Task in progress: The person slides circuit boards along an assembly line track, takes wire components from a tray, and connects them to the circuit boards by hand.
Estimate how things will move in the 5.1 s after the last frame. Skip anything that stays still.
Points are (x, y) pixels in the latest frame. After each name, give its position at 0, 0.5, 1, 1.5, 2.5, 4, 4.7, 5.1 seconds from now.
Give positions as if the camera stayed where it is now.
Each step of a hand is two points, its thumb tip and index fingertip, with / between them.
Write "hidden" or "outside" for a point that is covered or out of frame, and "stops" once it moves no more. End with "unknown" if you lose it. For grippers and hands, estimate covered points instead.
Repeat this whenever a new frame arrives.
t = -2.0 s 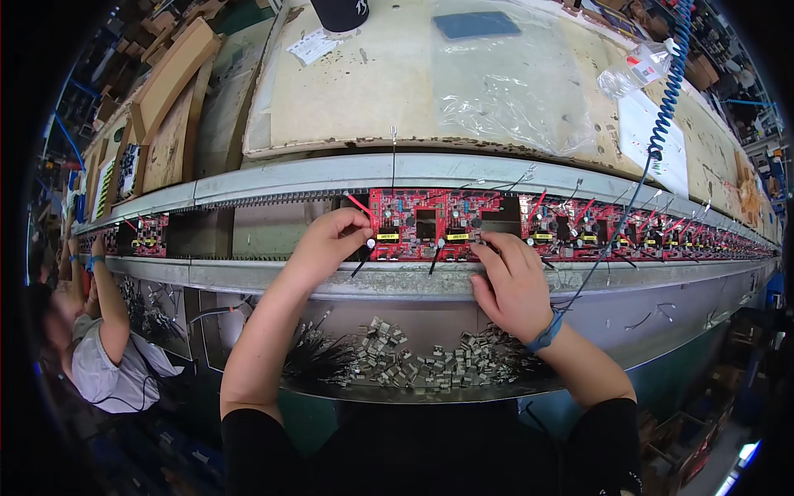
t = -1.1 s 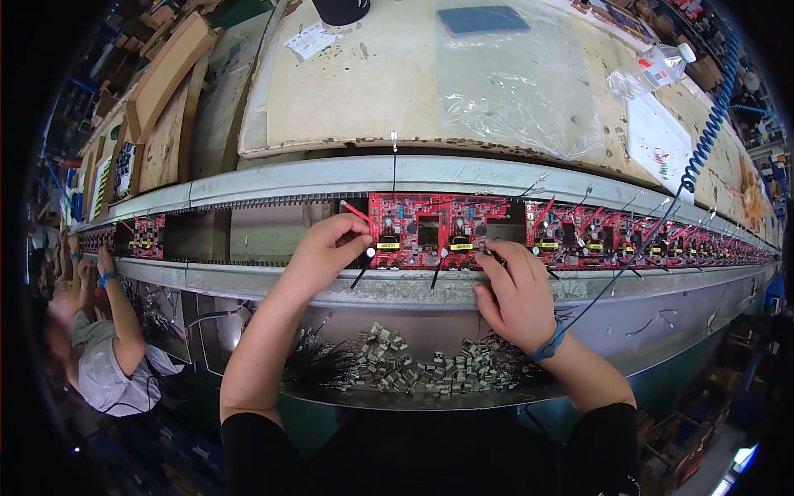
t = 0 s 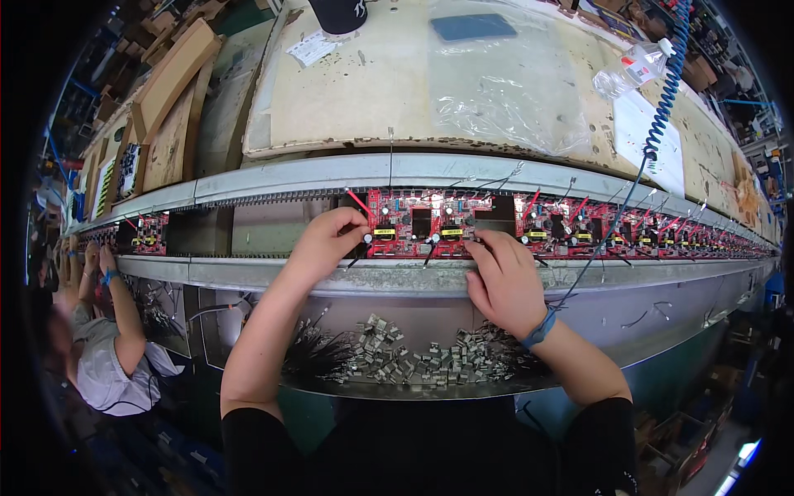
black wire with white connector: hidden hidden hidden (290, 332) (289, 195) (357, 176) (381, 197) (394, 204)
left hand: (361, 233)/(364, 230) (327, 222)/(328, 211) (312, 349)/(310, 340) (310, 354)/(305, 350) (298, 207)/(300, 210) (379, 196)/(375, 195) (392, 219)/(387, 218) (414, 242)/(404, 237)
right hand: (474, 275)/(471, 243) (478, 266)/(473, 236) (480, 264)/(472, 236) (526, 331)/(517, 307) (538, 334)/(547, 325) (534, 340)/(543, 333) (536, 341)/(543, 331) (541, 337)/(547, 331)

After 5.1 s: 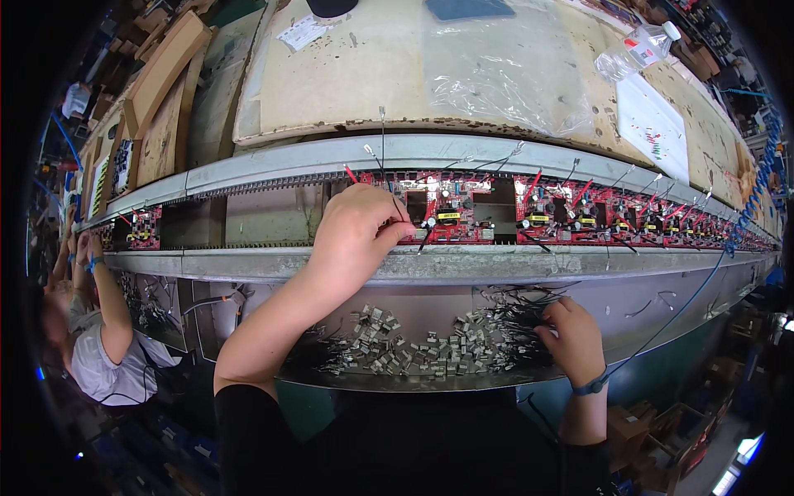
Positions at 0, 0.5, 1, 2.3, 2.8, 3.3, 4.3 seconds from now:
black wire with white connector: hidden (549, 316) (564, 323) (474, 180) (472, 188) (452, 192) (462, 199)
left hand: (409, 229)/(398, 223) (406, 229)/(400, 224) (412, 231)/(403, 217) (330, 248)/(331, 230) (330, 249)/(334, 232) (328, 249)/(334, 238) (336, 243)/(342, 233)
right hand: (542, 326)/(548, 320) (555, 328)/(556, 319) (576, 337)/(580, 335) (480, 200)/(484, 194) (486, 203)/(485, 195) (473, 220)/(476, 215) (475, 222)/(479, 215)

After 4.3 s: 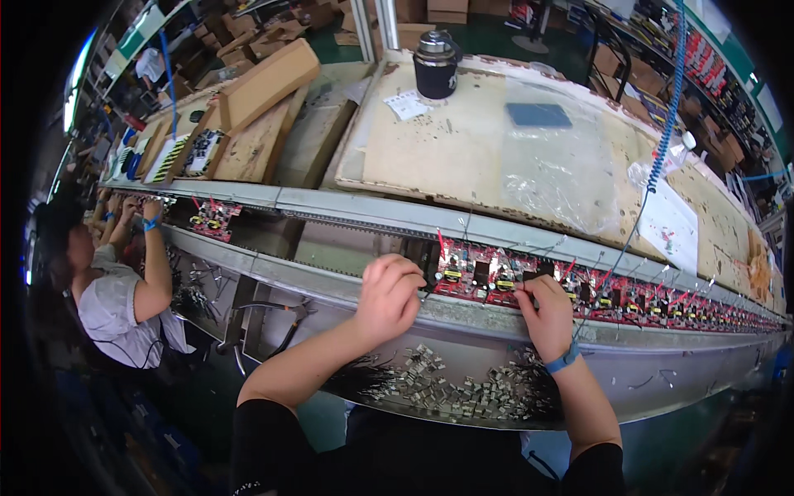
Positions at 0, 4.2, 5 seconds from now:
left hand: (408, 287)/(418, 280) (387, 281)/(397, 260) (428, 249)/(428, 259)
right hand: (519, 292)/(523, 287) (428, 330)/(434, 290) (419, 317)/(429, 297)

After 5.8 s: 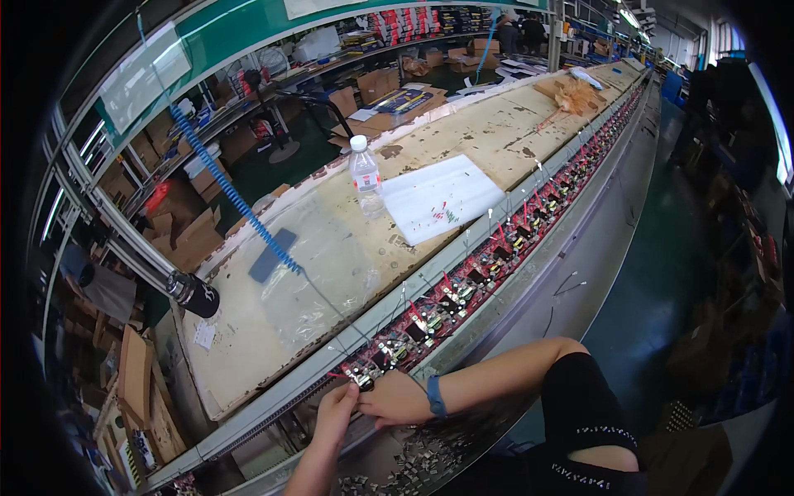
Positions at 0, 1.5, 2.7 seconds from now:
red circuit board panel: (380, 360) (462, 289) (462, 289)
red circuit board panel: (181, 486) (181, 486) (211, 476)
left hand: (354, 383)/(366, 391) (233, 459)/(222, 448) (189, 481)/(192, 475)
right hand: (382, 428)/(369, 411) (445, 319)/(445, 317) (470, 310)/(466, 312)

